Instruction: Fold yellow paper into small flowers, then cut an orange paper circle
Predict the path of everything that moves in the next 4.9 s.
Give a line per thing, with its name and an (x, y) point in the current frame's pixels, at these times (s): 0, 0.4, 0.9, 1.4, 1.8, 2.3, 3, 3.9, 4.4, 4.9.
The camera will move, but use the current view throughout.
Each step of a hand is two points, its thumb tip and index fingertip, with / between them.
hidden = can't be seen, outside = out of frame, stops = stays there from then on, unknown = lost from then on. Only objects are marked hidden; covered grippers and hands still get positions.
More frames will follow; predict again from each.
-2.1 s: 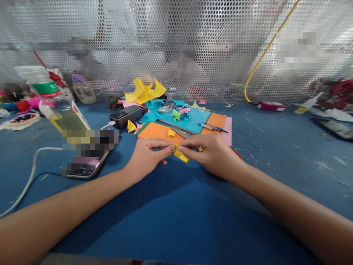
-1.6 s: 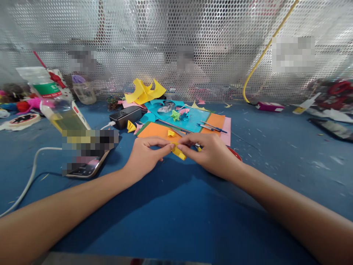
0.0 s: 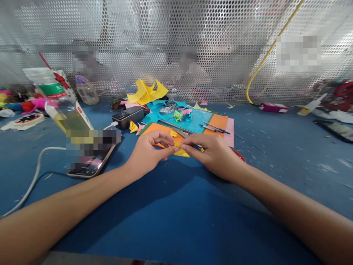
folded yellow paper flower: (180, 149) (180, 151) (176, 153) (178, 153) (178, 157) (179, 157) (179, 141) (178, 146) stops
left hand: (180, 149)/(174, 143) (180, 148)/(179, 150) (178, 154)/(172, 154) (178, 152)/(175, 152) (179, 157)/(178, 146) (177, 159)/(178, 152) (176, 144)/(172, 143) (173, 143)/(176, 139) stops
right hand: (183, 147)/(179, 150) (184, 149)/(181, 150) (179, 155)/(179, 159) (181, 150)/(180, 155) (179, 155)/(177, 157) (180, 160)/(178, 161) (181, 153)/(187, 140) (182, 145)/(181, 141) (180, 150)/(188, 148) (181, 149)/(185, 146)

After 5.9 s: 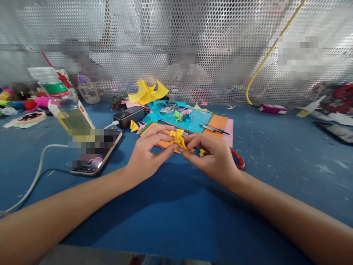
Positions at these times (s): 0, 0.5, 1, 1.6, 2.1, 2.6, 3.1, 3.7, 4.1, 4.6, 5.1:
folded yellow paper flower: (179, 139) (180, 140) (181, 142) (177, 140) (178, 150) (181, 151) (180, 150) (180, 147) stops
left hand: (176, 146)/(176, 147) (175, 151)/(177, 149) (177, 151)/(182, 148) (175, 149)/(178, 144) (175, 152)/(178, 150) (180, 154)/(180, 154) (176, 153)/(178, 151) (175, 146)/(179, 147) (178, 151)/(181, 143) (180, 145)/(182, 143) (176, 151)/(174, 151)
right hand: (182, 151)/(191, 154) (182, 149)/(188, 152) (183, 150)/(183, 152) (181, 148)/(179, 145) (182, 152)/(176, 147) (182, 147)/(180, 147) (183, 147)/(181, 147) (180, 152)/(180, 137) (182, 145)/(181, 136) (188, 143)/(182, 144) (179, 152)/(176, 142)

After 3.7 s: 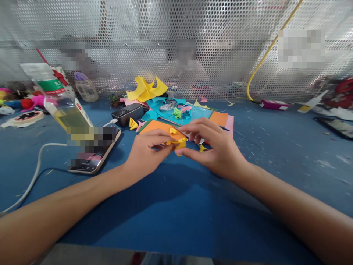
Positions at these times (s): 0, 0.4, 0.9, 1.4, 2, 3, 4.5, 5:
left hand: (174, 144)/(178, 144) (178, 148)/(180, 140) (179, 142)/(181, 140) (176, 148)/(173, 149) (178, 146)/(174, 148) (178, 144)/(177, 148) (176, 152)/(179, 149) (178, 141)/(180, 144)
right hand: (180, 149)/(179, 134) (182, 142)/(180, 132) (188, 139)/(182, 140) (179, 150)/(175, 139) (182, 144)/(180, 147) (183, 142)/(187, 147) (182, 146)/(182, 151) (183, 142)/(183, 147)

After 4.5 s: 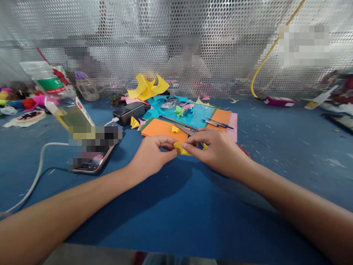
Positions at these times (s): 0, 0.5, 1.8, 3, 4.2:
folded yellow paper flower: (181, 148) (183, 144) (183, 146) (184, 142) (180, 136)
left hand: (179, 151)/(182, 148) (181, 140)/(183, 143) (184, 147)/(176, 149) (182, 144)/(181, 144) (179, 141)/(177, 132)
right hand: (185, 145)/(185, 150) (186, 141)/(186, 145) (186, 144)/(186, 150) (187, 144)/(187, 144) (188, 147)/(191, 141)

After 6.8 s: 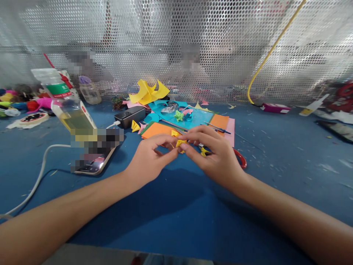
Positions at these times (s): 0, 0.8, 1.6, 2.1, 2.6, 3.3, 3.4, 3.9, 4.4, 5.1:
left hand: (183, 148)/(183, 146) (183, 147)/(184, 149) (179, 140)/(181, 144) (179, 150)/(181, 152) (181, 149)/(181, 149) (180, 148)/(180, 150) (179, 147)/(180, 149) (180, 154)/(174, 155) (182, 151)/(174, 147) (178, 151)/(172, 143)
right hand: (184, 146)/(180, 142) (183, 146)/(185, 149) (185, 143)/(184, 146) (184, 147)/(185, 151) (183, 146)/(182, 147) (183, 149)/(183, 149) (184, 148)/(183, 148) (182, 154)/(179, 155) (193, 146)/(186, 138) (185, 153)/(192, 144)

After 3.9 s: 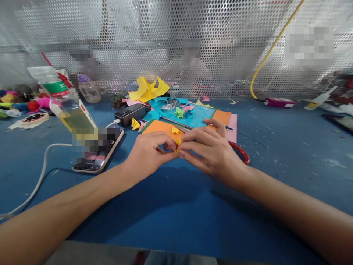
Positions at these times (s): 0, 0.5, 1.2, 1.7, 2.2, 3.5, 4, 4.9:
folded yellow paper flower: (178, 147) (180, 137) (181, 137) (186, 147) (181, 148) (182, 144) (183, 143) (182, 140)
left hand: (180, 151)/(175, 152) (183, 147)/(174, 144) (179, 148)/(172, 139) (181, 151)/(183, 146) (173, 146)/(179, 137) (179, 144)/(182, 136) (178, 144)/(185, 136) (181, 140)/(182, 134)
right hand: (182, 151)/(180, 152) (193, 143)/(187, 134) (186, 150)/(192, 140) (188, 148)/(189, 141) (187, 152)/(187, 147) (186, 147)/(185, 138) (184, 146)/(185, 139) (193, 139)/(185, 143)

